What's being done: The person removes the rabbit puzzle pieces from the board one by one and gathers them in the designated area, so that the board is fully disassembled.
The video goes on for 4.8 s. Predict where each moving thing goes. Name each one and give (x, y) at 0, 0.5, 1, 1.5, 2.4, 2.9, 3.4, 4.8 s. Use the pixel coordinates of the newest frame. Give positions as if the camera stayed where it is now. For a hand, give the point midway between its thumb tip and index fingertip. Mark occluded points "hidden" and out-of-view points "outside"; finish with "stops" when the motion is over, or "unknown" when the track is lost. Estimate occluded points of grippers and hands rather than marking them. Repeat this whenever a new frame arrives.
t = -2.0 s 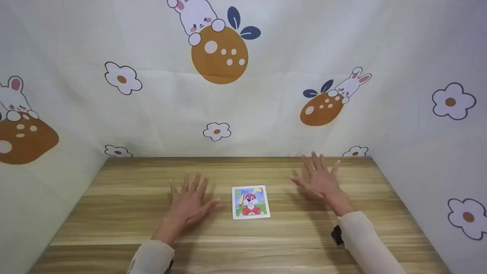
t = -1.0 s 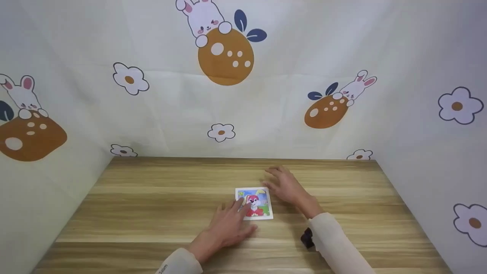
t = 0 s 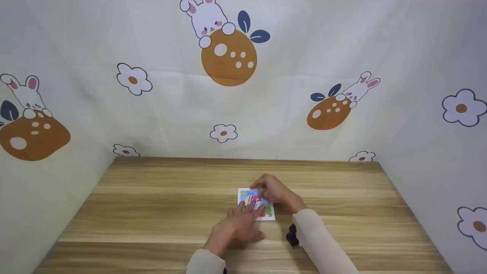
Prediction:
blue and green corner puzzle piece: (244, 195) (244, 195) (244, 195) (244, 194) (242, 195) (253, 185) (275, 181) (284, 187)
right hand: (254, 193) (253, 194) (249, 193) (245, 193) (243, 192) (254, 182) (276, 179) (282, 184)

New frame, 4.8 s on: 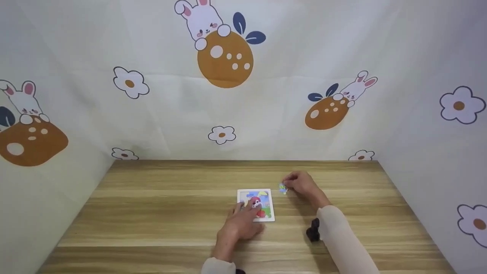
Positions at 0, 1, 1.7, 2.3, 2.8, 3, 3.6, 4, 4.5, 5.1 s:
blue and red edge puzzle piece: (254, 196) (254, 196) (254, 196) (254, 196) (255, 195) (255, 195) (255, 195) (258, 189) (281, 186) (294, 187)
left hand: (259, 218) (270, 223) stops
right hand: (281, 185) (256, 191) (253, 197) (254, 197) (253, 196) (253, 196) (253, 194) (257, 186) (281, 183) (293, 184)

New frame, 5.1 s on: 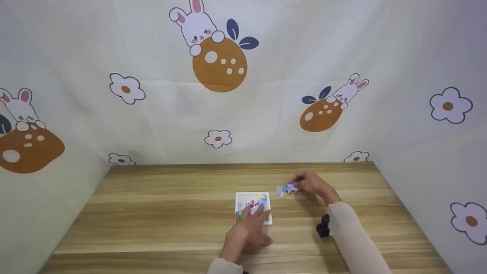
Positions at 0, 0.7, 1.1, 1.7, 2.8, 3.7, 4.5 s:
yellow and blue corner puzzle piece: (262, 199) (262, 199) (262, 199) (262, 199) (263, 201) (262, 200) (276, 189)
right hand: (290, 186) (290, 191) (289, 191) (277, 186) (256, 202) (258, 199) (273, 186)

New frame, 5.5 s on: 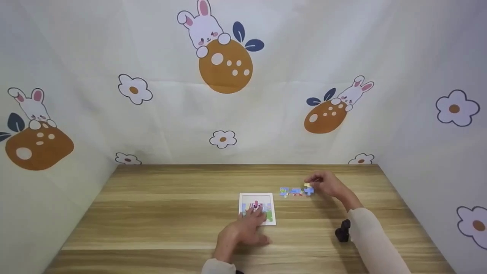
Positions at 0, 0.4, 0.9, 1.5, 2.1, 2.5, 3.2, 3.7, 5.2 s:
right hand: (306, 185) (307, 188) (301, 185) (271, 184) (253, 196) (249, 201) (249, 206) stops

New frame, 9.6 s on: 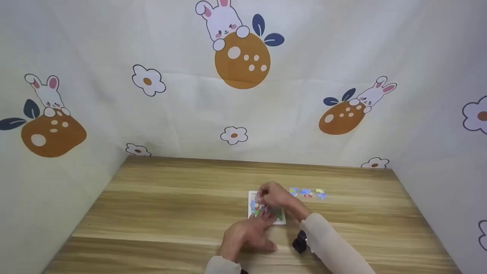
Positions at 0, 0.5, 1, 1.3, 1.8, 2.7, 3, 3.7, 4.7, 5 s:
light blue puzzle piece with rabbit ear: (255, 205) (255, 205) (255, 204) (257, 202) (274, 192) (295, 202) (296, 204) (295, 205) hidden hidden
left hand: (275, 233) (275, 233) (274, 234) (274, 233) (274, 230) (274, 230) (277, 230) (290, 231) (287, 235) (288, 235)
right hand: (256, 203) (256, 205) (255, 203) (255, 199) (274, 189) (293, 200) (294, 201) (277, 198) (264, 203) (263, 203)

